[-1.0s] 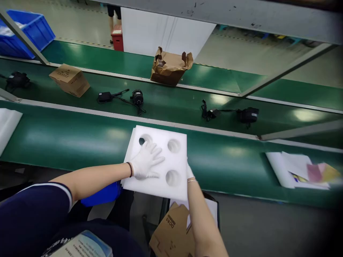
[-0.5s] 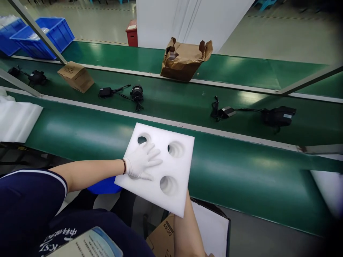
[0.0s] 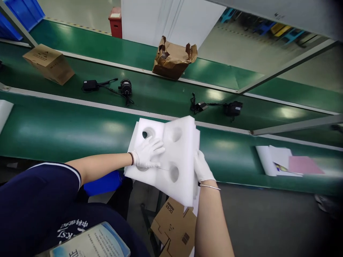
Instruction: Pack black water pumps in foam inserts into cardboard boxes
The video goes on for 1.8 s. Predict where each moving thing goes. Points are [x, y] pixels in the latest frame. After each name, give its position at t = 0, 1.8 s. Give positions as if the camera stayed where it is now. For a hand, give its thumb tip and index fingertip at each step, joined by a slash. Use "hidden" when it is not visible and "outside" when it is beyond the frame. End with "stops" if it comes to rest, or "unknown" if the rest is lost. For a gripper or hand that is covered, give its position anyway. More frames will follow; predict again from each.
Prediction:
left hand: [162, 167]/[168, 152] [176, 143]/[162, 134]
right hand: [194, 149]/[197, 150] [144, 161]/[159, 172]

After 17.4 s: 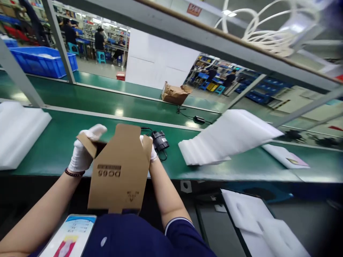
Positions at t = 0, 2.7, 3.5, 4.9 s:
brown cardboard box: [118, 171] [93, 120] stops
black water pump: [159, 141] [156, 141] [156, 143] [109, 158]
left hand: [81, 140]/[90, 139] [94, 131]/[84, 119] [156, 149]/[150, 135] [106, 168]/[108, 154]
right hand: [138, 134]/[135, 148] [149, 136]/[159, 129] [178, 134]/[181, 124] [150, 155]/[153, 148]

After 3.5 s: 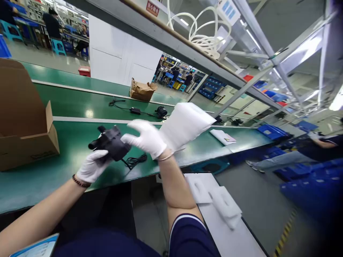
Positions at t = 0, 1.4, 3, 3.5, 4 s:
black water pump: [111, 143] [45, 174] [46, 163] [46, 158] [48, 160]
white foam insert with round hole: hidden [119, 143] [72, 159] [64, 155] [68, 159]
left hand: [109, 151]/[106, 134] [40, 188]/[49, 168] [47, 186]/[46, 173] outside outside
right hand: [128, 131]/[134, 120] [113, 156]/[117, 148] [50, 165]/[51, 164] [48, 162]/[45, 162] [48, 164]/[48, 163]

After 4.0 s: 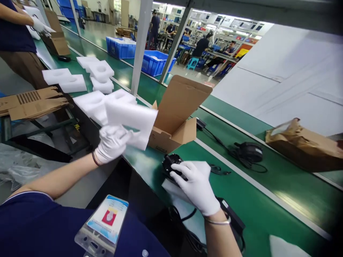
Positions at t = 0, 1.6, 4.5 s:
black water pump: [173, 166] [179, 178] [171, 115]
white foam insert with round hole: [189, 182] [191, 179] [186, 114]
white foam insert with slot: [130, 123] [167, 168] [161, 108]
left hand: [124, 139]/[131, 132] [167, 154]/[166, 141] [159, 109]/[161, 103]
right hand: [173, 171]/[171, 167] [199, 182]/[201, 187] [193, 110]/[191, 106]

